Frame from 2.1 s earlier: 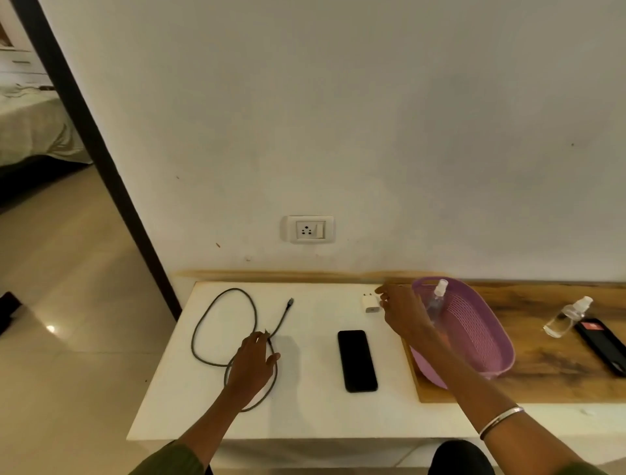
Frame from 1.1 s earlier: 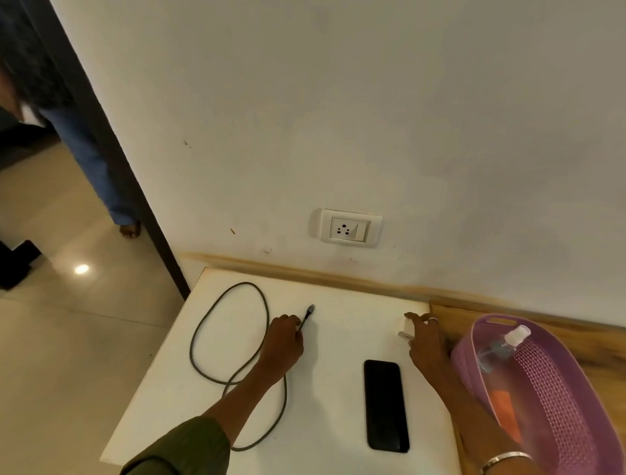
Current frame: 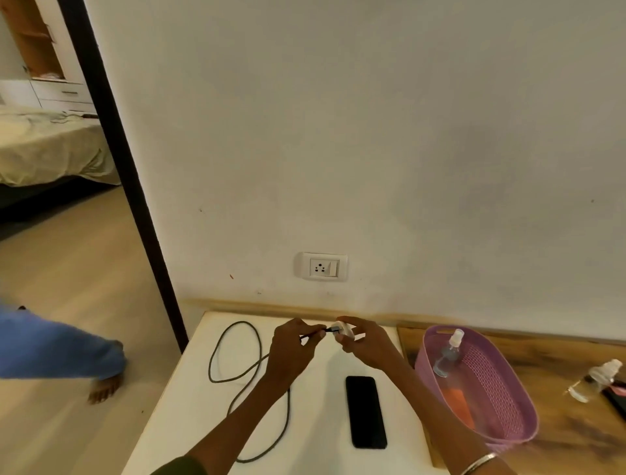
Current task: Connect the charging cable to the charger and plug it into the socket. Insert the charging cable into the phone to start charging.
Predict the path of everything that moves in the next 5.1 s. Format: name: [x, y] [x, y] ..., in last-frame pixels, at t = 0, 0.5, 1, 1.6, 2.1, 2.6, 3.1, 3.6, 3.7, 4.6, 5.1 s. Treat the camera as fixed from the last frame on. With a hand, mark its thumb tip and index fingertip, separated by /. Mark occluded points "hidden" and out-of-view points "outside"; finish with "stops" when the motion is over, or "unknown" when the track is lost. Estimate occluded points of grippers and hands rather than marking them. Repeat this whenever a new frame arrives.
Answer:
black charging cable: [210, 375] [207, 377] [210, 377] [219, 385] [222, 385] [232, 363] [238, 345] [239, 340] [239, 338] [229, 349] [227, 360]
white charger adapter: [341, 330] [344, 335] [348, 343] [350, 344] [352, 340] [332, 297] [322, 276] stops
left hand: [322, 332]/[325, 324] [323, 336]/[326, 332] [328, 342]/[328, 344] [333, 343]/[332, 344] [347, 328]/[341, 343] [332, 300]/[330, 313] [323, 279]/[324, 289] [325, 272]/[324, 284] [326, 271]/[324, 284] [290, 341]/[289, 356] [299, 396]/[291, 404]
right hand: [334, 336]/[337, 321] [335, 339]/[339, 325] [336, 348]/[343, 334] [345, 357]/[345, 334] [346, 353]/[347, 333] [364, 340]/[366, 319] [366, 363]/[364, 349] [370, 343]/[371, 332] [370, 342]/[370, 331] [376, 355]/[378, 341] [370, 391]/[382, 380]

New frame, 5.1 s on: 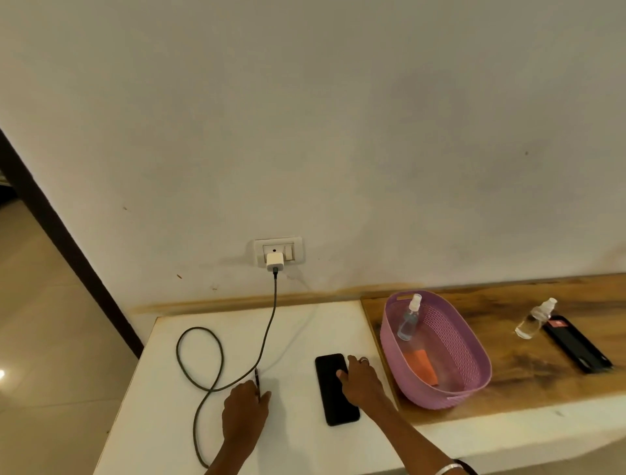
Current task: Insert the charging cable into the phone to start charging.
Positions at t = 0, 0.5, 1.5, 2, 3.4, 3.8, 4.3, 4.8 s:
black charging cable: [183, 368] [182, 365] [181, 369] [178, 377] [186, 395] [188, 394] [190, 391] [191, 385]
black smartphone: [335, 389] [332, 382] [333, 354] [328, 343] [328, 345] [331, 350] [329, 346] [316, 334]
left hand: [267, 389]/[260, 399] [280, 395]/[277, 393] [292, 379]/[297, 380] [300, 371]/[305, 376] [311, 374]/[312, 375] [314, 371]/[314, 373] [312, 379]/[300, 368] [307, 374]/[295, 366]
right hand: [339, 369]/[349, 356] [319, 391]/[352, 370] [321, 363]/[320, 353] [350, 338]/[320, 337] [340, 342]/[321, 340] [342, 347]/[323, 342] [345, 342]/[324, 338] [336, 329]/[310, 330]

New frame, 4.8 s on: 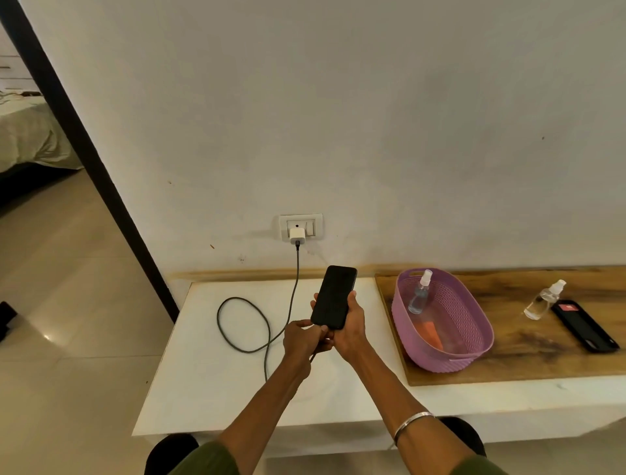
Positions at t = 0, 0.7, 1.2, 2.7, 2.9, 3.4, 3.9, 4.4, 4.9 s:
black smartphone: [334, 297] [345, 309] [345, 333] [340, 336] stops
left hand: [324, 331]/[314, 324] [279, 361]/[284, 354] [268, 362]/[274, 355] [289, 364]/[299, 360] [289, 360]/[298, 356] [292, 301]/[289, 288] [292, 294]/[288, 282] [291, 317]/[290, 303] [293, 355]/[294, 340]
right hand: [351, 294]/[327, 294] [360, 306]/[341, 307] [338, 325]/[342, 331] [332, 333]/[359, 323] [334, 295]/[343, 276] [323, 266]/[314, 232] [324, 263]/[313, 233] [355, 295]/[350, 268] [370, 352]/[369, 324]

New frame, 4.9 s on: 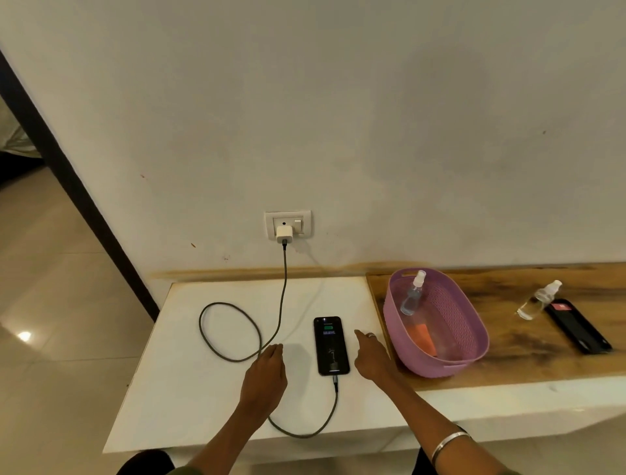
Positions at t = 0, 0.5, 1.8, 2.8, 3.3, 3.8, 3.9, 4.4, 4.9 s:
black charging cable: [207, 343] [207, 343] [212, 343] [185, 388] [214, 354] [245, 320] [251, 319] [238, 326] [230, 328]
left hand: [278, 362]/[280, 346] [279, 364]/[280, 346] [292, 313]/[280, 299] [263, 385]/[248, 376] [260, 381]/[266, 355] [266, 360]/[283, 343] [269, 358]/[285, 343] [274, 349]/[283, 335] [273, 334]/[278, 327]
right hand: [361, 357]/[359, 327] [360, 361]/[361, 333] [336, 368]/[344, 351] [334, 368]/[345, 348] [333, 357]/[343, 339] [328, 337]/[337, 321] [328, 334]/[337, 319] [326, 332]/[336, 317] [331, 327]/[342, 312]

